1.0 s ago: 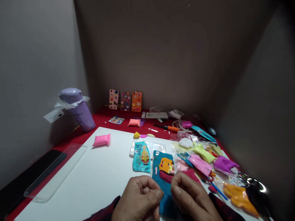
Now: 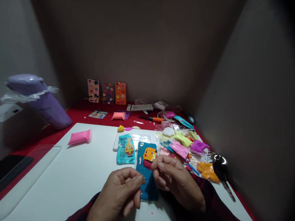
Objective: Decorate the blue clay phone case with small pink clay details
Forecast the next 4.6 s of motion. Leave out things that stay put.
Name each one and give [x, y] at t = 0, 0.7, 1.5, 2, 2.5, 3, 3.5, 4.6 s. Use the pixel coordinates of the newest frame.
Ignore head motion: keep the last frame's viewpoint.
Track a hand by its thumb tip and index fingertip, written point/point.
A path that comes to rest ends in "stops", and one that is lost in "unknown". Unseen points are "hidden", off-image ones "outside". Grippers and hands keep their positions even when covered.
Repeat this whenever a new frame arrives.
right hand: [157, 161]/[153, 168] [170, 154]/[169, 164] [165, 152]/[162, 161] [163, 163]/[162, 166] [165, 156]/[165, 162] [169, 149]/[170, 166] [146, 181]/[146, 178] [148, 179]/[146, 174]

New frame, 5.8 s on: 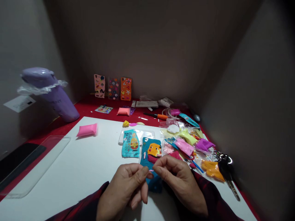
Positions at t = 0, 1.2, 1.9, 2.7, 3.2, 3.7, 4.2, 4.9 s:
small pink clay strip: [151, 171] [152, 173] [151, 175] [149, 158] [147, 151] [146, 152] stops
left hand: [151, 164]/[152, 191] [151, 167]/[150, 182] [151, 171]/[148, 182] [144, 152]/[145, 160] [140, 149]/[143, 151] [140, 151]/[144, 154] [141, 156]/[145, 155] [142, 164]/[150, 160]
right hand: [155, 166]/[154, 174] [154, 173]/[153, 178] [153, 174]/[151, 180] [152, 155]/[151, 158] [148, 148]/[150, 152] [149, 150]/[150, 155] [150, 150]/[150, 154] [152, 150]/[149, 154]

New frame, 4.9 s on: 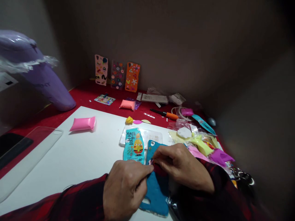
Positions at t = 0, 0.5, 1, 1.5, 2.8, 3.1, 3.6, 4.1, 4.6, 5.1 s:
left hand: [146, 177]/[157, 171] [145, 171]/[156, 168] [147, 176]/[155, 168] [146, 175]/[154, 169] [148, 174]/[153, 166] [148, 174]/[152, 167] [147, 166]/[149, 168] [147, 166]/[150, 167] [150, 168]/[157, 161] [149, 165]/[155, 160]
right hand: [159, 159]/[156, 164] [159, 160]/[155, 163] [159, 160]/[155, 164] [161, 159]/[155, 163] [158, 159]/[155, 164] [158, 160]/[155, 165] [158, 159]/[154, 163] [157, 158]/[152, 161] [170, 148]/[163, 147] [182, 157]/[176, 152]

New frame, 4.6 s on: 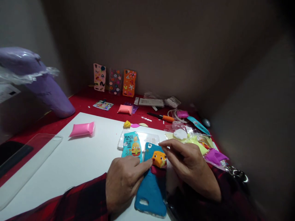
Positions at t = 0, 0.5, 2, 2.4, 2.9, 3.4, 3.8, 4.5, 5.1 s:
blue sculpting tool: hidden hidden hidden [208, 183] [208, 183] [208, 183] [208, 183] [199, 165] [232, 167]
left hand: [147, 170]/[154, 162] [147, 167]/[152, 162] [149, 155]/[148, 159] [165, 192]/[185, 210] [155, 187]/[173, 204] [161, 197]/[170, 206] [149, 183]/[161, 199] [144, 163]/[147, 182] [147, 167]/[150, 189]
right hand: [165, 149]/[159, 148] [177, 157]/[171, 153] [196, 148]/[189, 151] outside/[157, 201] outside/[177, 183] outside [236, 209]/[220, 197] [211, 174]/[203, 165] [255, 180]/[238, 173]

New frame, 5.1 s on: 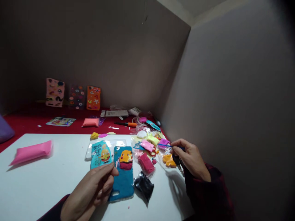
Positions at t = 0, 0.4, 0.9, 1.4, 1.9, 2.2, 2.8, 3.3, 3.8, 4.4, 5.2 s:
blue sculpting tool: [166, 145] [159, 170] [159, 170] [159, 170] [159, 170] [159, 170] [159, 170] [159, 170] [159, 170] [159, 170] hidden
light pink clay bag: [147, 145] [147, 145] [147, 145] [144, 145] [151, 139] [141, 143] stops
small red-handled scissors: hidden hidden hidden hidden hidden [151, 151] [152, 149] [143, 151] [133, 149] [132, 152] [131, 155]
left hand: [115, 161]/[118, 177] [117, 163]/[118, 179] [118, 166]/[113, 182] [112, 162]/[114, 174] [102, 154]/[103, 164] [99, 151]/[100, 158] [100, 152]/[104, 161] [117, 153]/[117, 155] [117, 157]/[121, 158] [117, 159]/[119, 161] [114, 160]/[118, 161]
right hand: [174, 147]/[169, 147] [185, 149]/[180, 148] [174, 152]/[170, 156] [149, 148]/[146, 146] [152, 142]/[150, 144] [153, 138]/[152, 135] [158, 148]/[153, 148] [149, 151]/[146, 150] [141, 146]/[138, 149] [141, 147]/[138, 152] [139, 153]/[139, 157]

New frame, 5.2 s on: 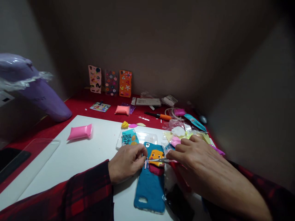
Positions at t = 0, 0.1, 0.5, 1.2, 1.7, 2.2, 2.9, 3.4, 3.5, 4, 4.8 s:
right hand: [177, 161]/[176, 167] [177, 162]/[175, 166] [174, 163]/[173, 167] [173, 163]/[173, 166] [175, 163]/[173, 165] [173, 165]/[172, 168] [172, 164]/[171, 167] [174, 164]/[172, 168] [175, 164]/[173, 168] [174, 165]/[172, 166] [173, 167]/[168, 166]

